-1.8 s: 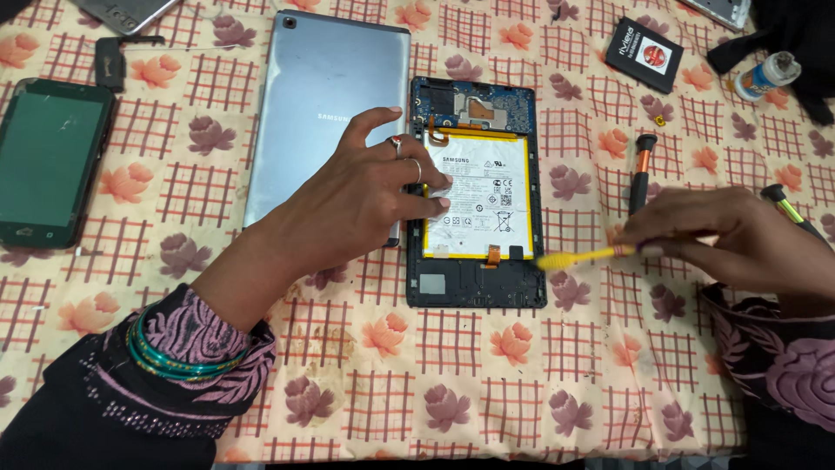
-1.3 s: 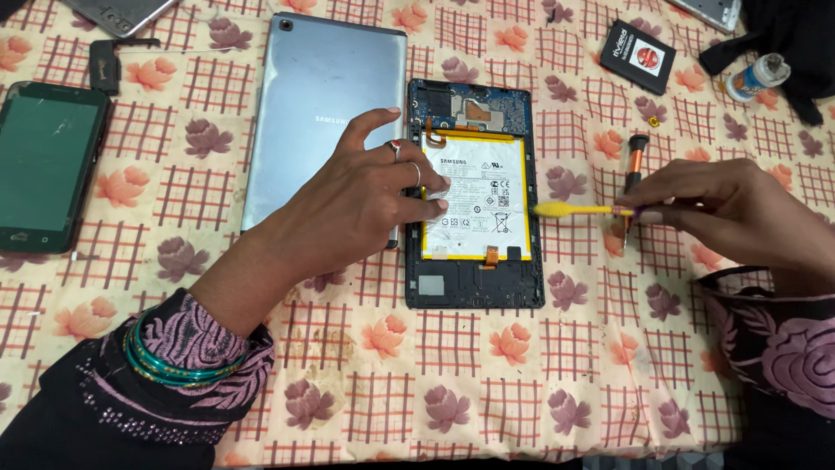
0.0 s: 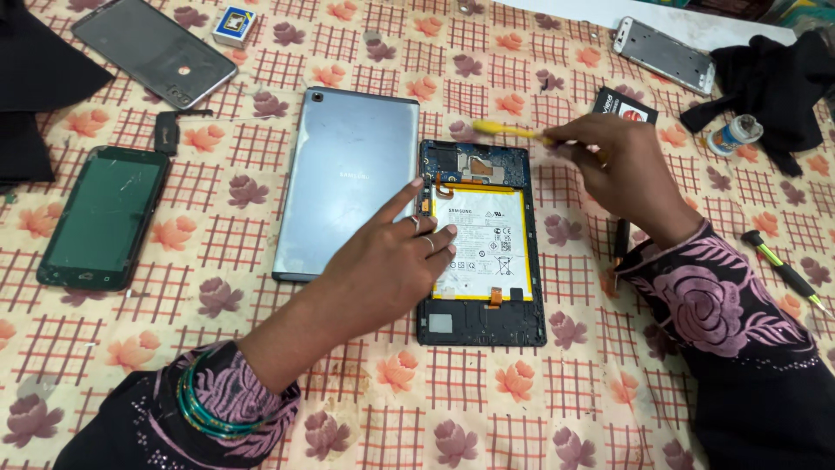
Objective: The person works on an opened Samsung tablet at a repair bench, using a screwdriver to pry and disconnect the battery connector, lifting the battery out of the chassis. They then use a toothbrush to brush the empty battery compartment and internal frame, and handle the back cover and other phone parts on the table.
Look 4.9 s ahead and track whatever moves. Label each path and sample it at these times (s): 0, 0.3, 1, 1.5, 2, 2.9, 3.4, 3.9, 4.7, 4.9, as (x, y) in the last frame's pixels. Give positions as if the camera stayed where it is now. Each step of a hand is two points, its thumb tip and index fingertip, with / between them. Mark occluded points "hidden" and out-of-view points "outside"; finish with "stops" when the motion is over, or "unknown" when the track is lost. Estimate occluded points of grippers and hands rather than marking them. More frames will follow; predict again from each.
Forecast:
yellow and purple toothbrush: (553, 140) (519, 153) (502, 170) (491, 211) (492, 230) (501, 314) (513, 320) (518, 318) (537, 319) (525, 303)
left hand: (431, 265)/(443, 250) (429, 279)/(439, 243) (429, 262)/(443, 251) (408, 253)/(447, 250) (391, 219)/(442, 186) (437, 216)/(461, 170) (447, 269)/(455, 177) (446, 273)/(451, 182) (447, 272)/(452, 182) (445, 282)/(451, 183)
right hand: (560, 154)/(547, 140) (529, 158)/(512, 146) (523, 184)/(509, 166) (515, 233)/(491, 208) (531, 254)/(494, 223) (541, 358)/(505, 313) (578, 367)/(529, 324) (560, 340)/(532, 316) (562, 326)/(525, 309) (550, 315)/(519, 300)

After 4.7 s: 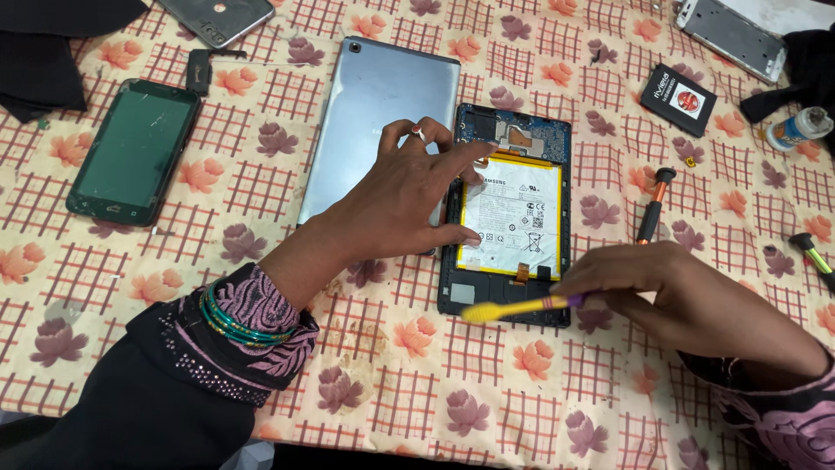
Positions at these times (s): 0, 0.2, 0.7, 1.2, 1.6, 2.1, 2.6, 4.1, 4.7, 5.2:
yellow and purple toothbrush: (561, 300) (548, 284) (578, 275) (639, 276) (657, 279) (654, 196) (648, 208) (609, 319) (671, 304) (627, 290)
left hand: (472, 243)/(489, 149) (469, 254)/(487, 150) (466, 254)/(486, 147) stops
right hand: (587, 310)/(549, 289) (574, 298)/(543, 280) (605, 287)/(568, 266) (672, 287)/(634, 277) (688, 293)/(644, 286) (677, 207)/(654, 184) (669, 217)/(648, 195) (622, 356)/(611, 310) (692, 348)/(686, 304) (651, 329)/(634, 288)

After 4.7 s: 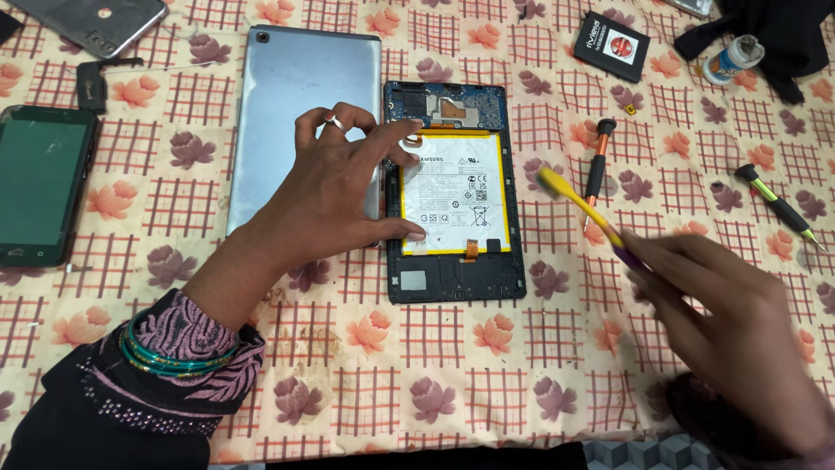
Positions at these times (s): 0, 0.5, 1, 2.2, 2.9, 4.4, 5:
yellow and purple toothbrush: (624, 251) (581, 243) (626, 310) (605, 296) (589, 313) (596, 309) (522, 304)
right hand: (649, 291)/(637, 248) (609, 278)/(588, 241) (671, 351)/(645, 310) (658, 332)/(623, 293) (632, 333)/(589, 296) (629, 332)/(595, 303) (562, 318)/(523, 290)

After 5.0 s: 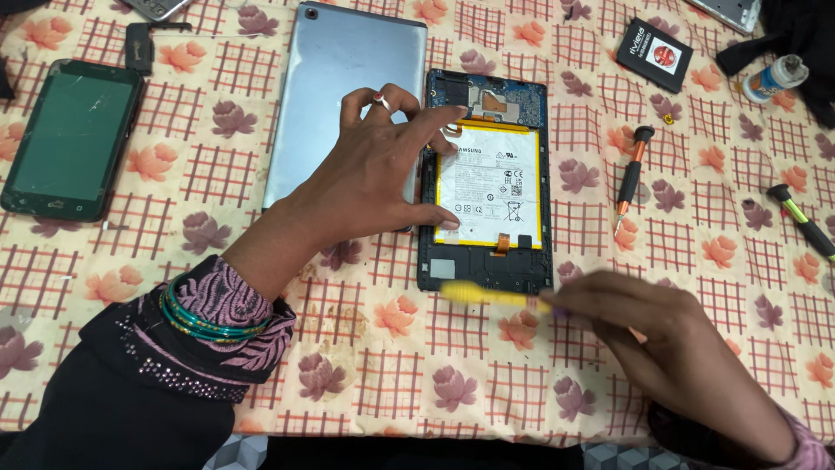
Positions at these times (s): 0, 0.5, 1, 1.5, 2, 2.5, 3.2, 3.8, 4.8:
yellow and purple toothbrush: (548, 305) (523, 285) (520, 320) (616, 142) (519, 97) (486, 151) (487, 143) (497, 101) (566, 20)
left hand: (453, 232)/(458, 113) (453, 204)/(460, 108) (451, 205)/(455, 110) (475, 214)/(443, 187) (557, 376)/(492, 244) (555, 391)/(494, 243) (557, 391)/(503, 245) (557, 391)/(504, 246) (551, 339)/(509, 225)
right hand: (587, 323)/(551, 292) (568, 312)/(527, 278) (572, 328)/(517, 295) (645, 156)/(619, 131) (537, 97)/(512, 89) (513, 139)/(483, 153) (505, 131)/(481, 138) (521, 91)/(492, 103) (559, 60)/(565, 34)

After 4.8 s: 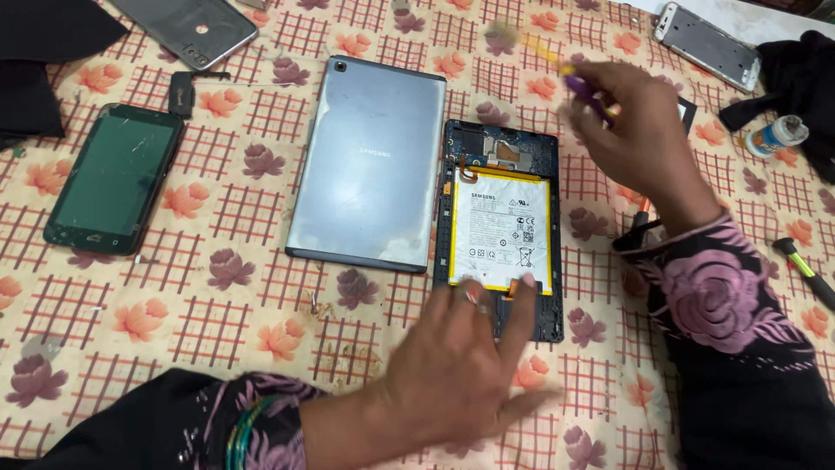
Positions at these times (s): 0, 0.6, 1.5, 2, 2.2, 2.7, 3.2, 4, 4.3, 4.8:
yellow and purple toothbrush: (575, 82) (534, 151) (546, 140) (551, 140) (549, 138) (713, 96) (681, 141) (642, 275) (647, 184) (638, 195)
white Samsung battery with yellow edges: (501, 230) (501, 230) (502, 229) (517, 222) (521, 232) (643, 204) (654, 227) (674, 245) stops
left hand: (563, 396)/(521, 278) (476, 292)/(449, 194) (446, 269)/(489, 220) (464, 267)/(474, 245) (478, 272)/(487, 247) (503, 246)/(500, 210) (459, 272)/(472, 268) (456, 278)/(472, 275) stops
right hand: (569, 118)/(575, 94) (559, 184)/(561, 189) (556, 172)/(567, 164) (552, 169)/(557, 156) (543, 174)/(550, 152) (681, 146)/(670, 133) (668, 180)/(660, 161) (658, 285)/(640, 270) (658, 211)/(653, 195) (654, 219)/(649, 197)

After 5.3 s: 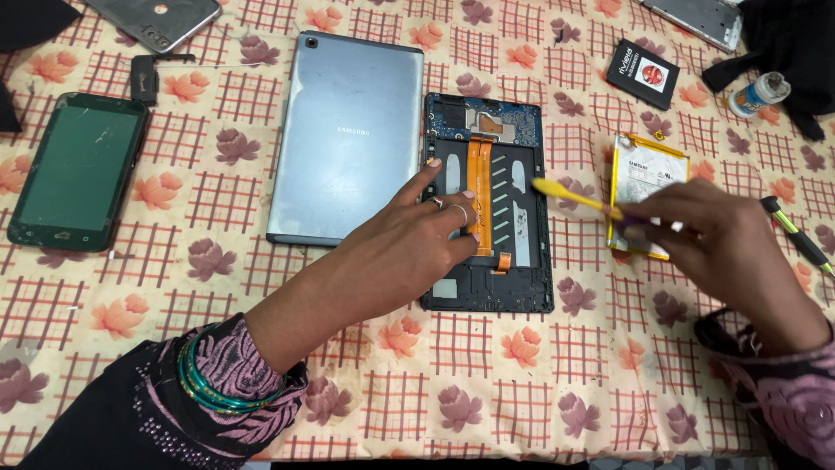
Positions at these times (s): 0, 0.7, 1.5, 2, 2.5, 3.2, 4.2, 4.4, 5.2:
yellow and purple toothbrush: (624, 218) (610, 195) (594, 188) (609, 245) (549, 172) (523, 232) (555, 184) (518, 171) (532, 203)
left hand: (447, 251)/(460, 253) (442, 249)/(467, 254) (441, 243)/(469, 251) (442, 251)/(468, 251) (438, 247)/(458, 238) (464, 211)/(485, 152) (407, 142)/(424, 76) (389, 129)/(397, 56) (397, 139)/(414, 73)
right hand: (639, 235)/(630, 217) (623, 214)/(613, 185) (611, 202)/(597, 179) (621, 256)/(601, 239) (560, 194)/(544, 167) (543, 250)/(529, 227) (565, 207)/(556, 183) (526, 186)/(520, 163) (541, 219)/(531, 195)

